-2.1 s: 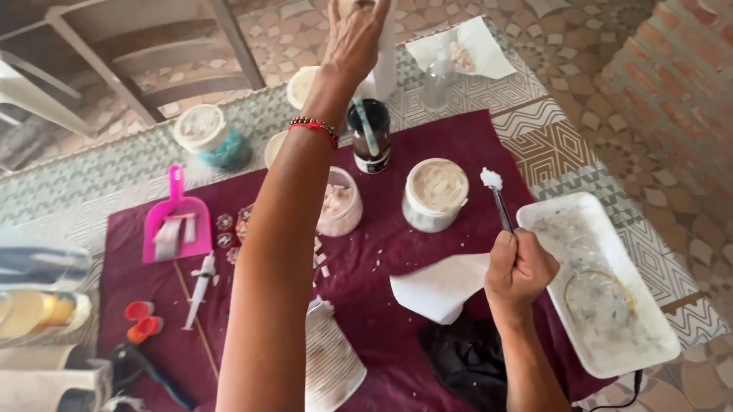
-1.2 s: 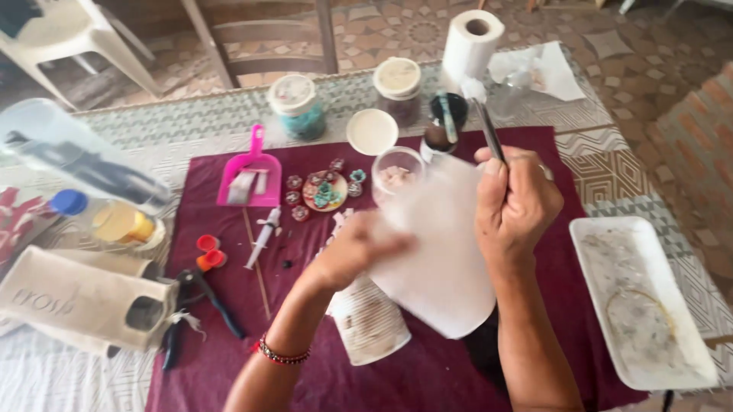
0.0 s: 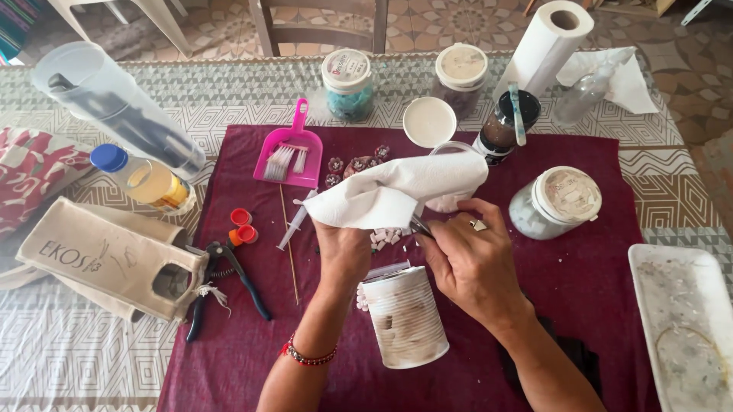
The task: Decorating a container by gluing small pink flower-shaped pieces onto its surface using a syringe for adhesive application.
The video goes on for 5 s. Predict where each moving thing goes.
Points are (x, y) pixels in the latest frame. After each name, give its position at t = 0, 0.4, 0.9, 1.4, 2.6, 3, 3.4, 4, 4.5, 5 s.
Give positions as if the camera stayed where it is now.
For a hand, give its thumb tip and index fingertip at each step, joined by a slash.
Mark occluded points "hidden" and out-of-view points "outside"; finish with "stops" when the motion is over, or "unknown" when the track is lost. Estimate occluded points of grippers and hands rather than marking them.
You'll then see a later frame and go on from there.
metal tweezers: (419, 227) (435, 227) (432, 199) (426, 197) (414, 212) (432, 225) hidden hidden hidden hidden
paper towel sheet: (395, 189) (330, 183) (315, 275) (299, 314) (271, 325) stops
clear syringe barrel: hidden (352, 267) (352, 267) (352, 267) (346, 187) (386, 213) (389, 223) stops
left hand: (378, 192)/(376, 167) (336, 180)/(332, 151) (293, 286)/(288, 226) (259, 308)/(249, 278) (333, 182)/(306, 163) (394, 216)/(330, 172) (399, 225)/(329, 175) (394, 223)/(323, 175) stops
right hand: (418, 235)/(427, 231) (443, 247)/(458, 245) (452, 223)/(461, 232) (445, 224)/(453, 223) (435, 226)/(439, 214) (426, 228)/(428, 216) (429, 237)/(435, 230) stops

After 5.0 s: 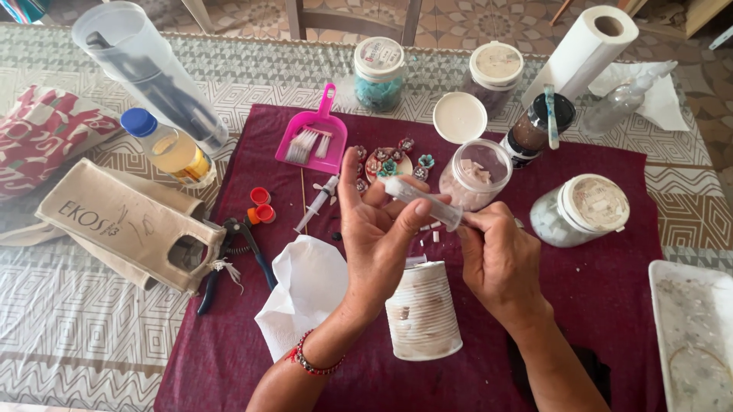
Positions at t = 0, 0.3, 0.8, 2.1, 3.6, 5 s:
metal tweezers: hidden hidden (465, 216) (440, 222) hidden (320, 281)
paper towel sheet: (301, 292) (301, 292) (301, 292) (301, 292) (263, 295) (233, 187)
clear syringe barrel: (423, 201) (427, 204) (420, 200) (256, 193) (217, 296) hidden
left hand: (429, 208)/(353, 151) (429, 208)/(362, 151) (423, 204)/(352, 151) (259, 191)/(259, 164) (244, 281)/(236, 297) (262, 167)/(274, 172)
right hand: (461, 224)/(465, 219) (462, 227)/(466, 225) (466, 223)/(471, 223) (457, 233)/(462, 222) (317, 346)/(312, 346) (324, 366)/(329, 344)

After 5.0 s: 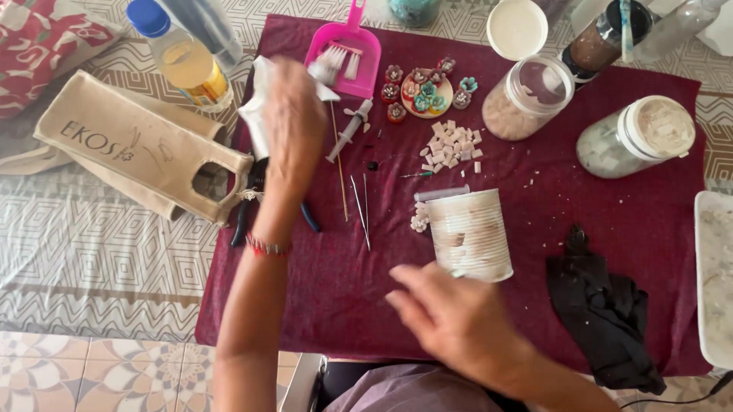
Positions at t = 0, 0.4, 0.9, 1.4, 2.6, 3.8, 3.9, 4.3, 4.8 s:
paper towel sheet: (261, 109) (277, 99) stops
white painted tin can: (470, 236) (470, 236) (470, 236) (485, 235) (507, 226) stops
clear syringe barrel: hidden (314, 130) (371, 155) (437, 202) (425, 123) (414, 95) (423, 95) (433, 91) (425, 106)
clear syringe plunger: (441, 193) (441, 193) (441, 193) (459, 189) (465, 148) (512, 131) (507, 142) (520, 132) (504, 144)
black rubber plunger tip: (372, 166) (372, 166) (372, 166) (372, 166) hidden (481, 106) (489, 107) (499, 110) (498, 108)
left hand: (295, 84)/(308, 92) (332, 152)/(319, 146) (385, 177)/(367, 163) (465, 219)/(448, 209) (449, 146)/(430, 132) (475, 106)/(440, 109) (484, 107)/(449, 112) (496, 107)/(455, 109) (494, 111)/(452, 121)
right hand: (392, 294)/(398, 271) (469, 142)/(469, 133) (492, 137)/(485, 134) (509, 184)/(485, 182) (476, 160)/(467, 125) (542, 140)/(537, 115) (530, 143)/(527, 128) (546, 126)/(542, 119) (534, 142)/(530, 135)

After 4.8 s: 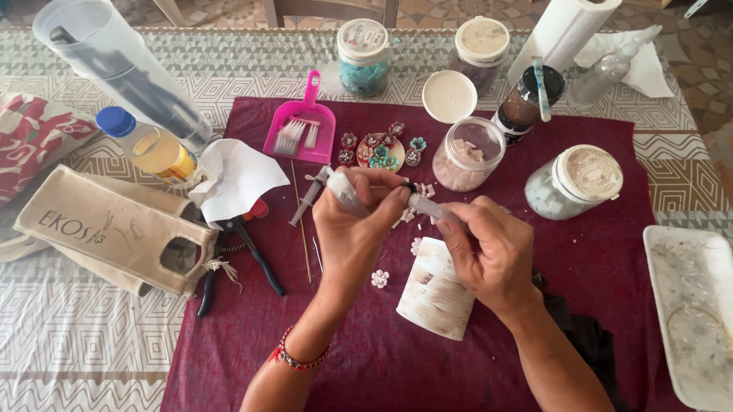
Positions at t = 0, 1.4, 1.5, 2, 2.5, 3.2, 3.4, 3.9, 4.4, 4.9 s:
clear syringe barrel: (345, 192) (385, 267) (384, 266) (359, 230) (364, 224) (369, 216) (370, 225) (387, 273) (402, 278) (390, 253)
clear syringe plunger: (435, 211) (432, 212) (432, 215) (444, 223) (453, 232) (457, 231) (466, 235) (464, 241) stops
black rubber plunger tip: (409, 189) hidden hidden (426, 200) (436, 206) (440, 209) (442, 211) hidden hidden hidden
left hand: (406, 191)/(370, 203) (432, 206)/(413, 249) (432, 205)/(410, 249) (429, 208)/(388, 232) (433, 210)/(393, 229) (432, 211)/(396, 218) (440, 222)/(400, 228) (452, 227)/(425, 256) (449, 226)/(436, 250) (448, 223)/(438, 211)
right hand: (443, 217)/(442, 208) (438, 222)/(429, 229) (437, 225)/(423, 237) (436, 219)/(436, 211) (433, 222)/(446, 211) (441, 221)/(450, 214) (448, 222)/(464, 198) (451, 231)/(458, 203) (449, 233)/(453, 207) (450, 229)/(456, 200)

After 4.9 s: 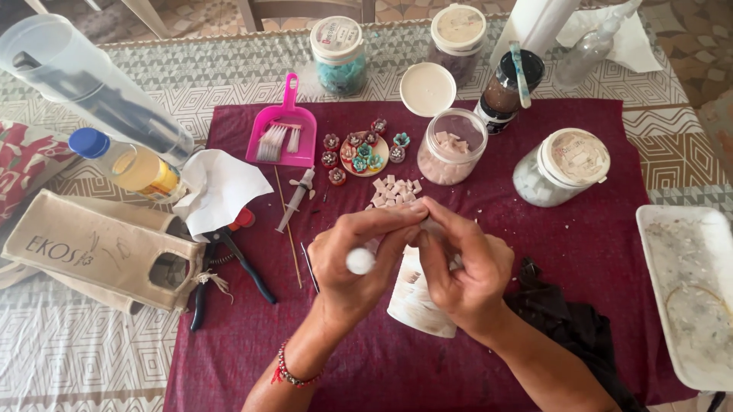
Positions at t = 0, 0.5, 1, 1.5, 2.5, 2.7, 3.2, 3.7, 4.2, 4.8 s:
clear syringe barrel: (361, 259) (339, 222) (346, 199) (357, 201) (358, 217) (359, 229) (358, 213) (339, 206) (346, 214) (356, 216)
clear syringe plunger: (441, 240) (437, 239) (437, 240) (422, 233) (430, 244) hidden hidden hidden hidden hidden
black rubber plunger tip: hidden (418, 217) (406, 228) (408, 226) (419, 235) (423, 240) (413, 220) (370, 235) (375, 234) (383, 227)
left hand: (419, 224)/(406, 214) (406, 220)/(369, 197) (402, 225)/(385, 200) (404, 219)/(404, 211) (416, 239)/(413, 227) (422, 250)/(420, 231) (415, 233)/(411, 211) (310, 182)/(353, 191) (342, 194)/(392, 201) (367, 208)/(398, 221)
right hand: (426, 228)/(428, 199) (423, 233)/(421, 204) (419, 236)/(421, 196) (413, 234)/(413, 225) (426, 239)/(418, 232) (427, 246)/(427, 237) (420, 236)/(414, 218) (379, 246)/(373, 234) (385, 247)/(387, 236) (398, 261)/(405, 260)

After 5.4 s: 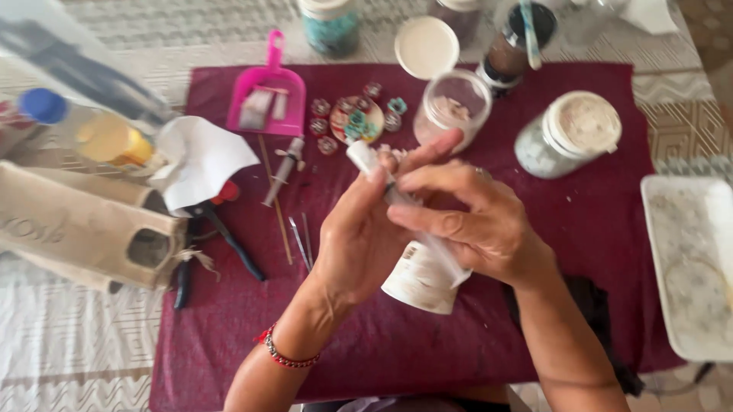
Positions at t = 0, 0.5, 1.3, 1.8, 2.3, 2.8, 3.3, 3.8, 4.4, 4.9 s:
white painted tin can: (423, 275) (423, 275) (439, 264) (420, 186) (401, 267) (396, 258) (410, 265) stops
clear syringe barrel: (380, 177) (537, 163) (523, 170) (516, 174) (464, 242) (491, 210) (439, 200) (439, 220) (431, 212) (429, 213)
clear syringe plunger: (441, 250) (662, 151) (594, 156) (561, 158) (498, 239) (548, 182) (514, 149) (502, 187) (464, 189) (458, 191)
black rubber plunger tip: (389, 187) (544, 166) hidden hidden hidden hidden hidden hidden (416, 223) (411, 227)
left hand: (382, 169)/(400, 174) (395, 336)/(396, 196) (377, 317)/(343, 224) (394, 299)/(299, 139) (379, 326)/(302, 204) (387, 320)/(326, 217) (401, 323)/(370, 231) (403, 320)/(362, 219) stops
right hand: (417, 228)/(399, 207) (591, 160)/(579, 141) (453, 328)/(464, 255) (465, 287)/(507, 183) (446, 322)/(465, 251) (557, 246)/(507, 206) (478, 176)/(463, 173) (535, 164)/(479, 214) (471, 164)/(445, 184) (465, 167)/(444, 180)

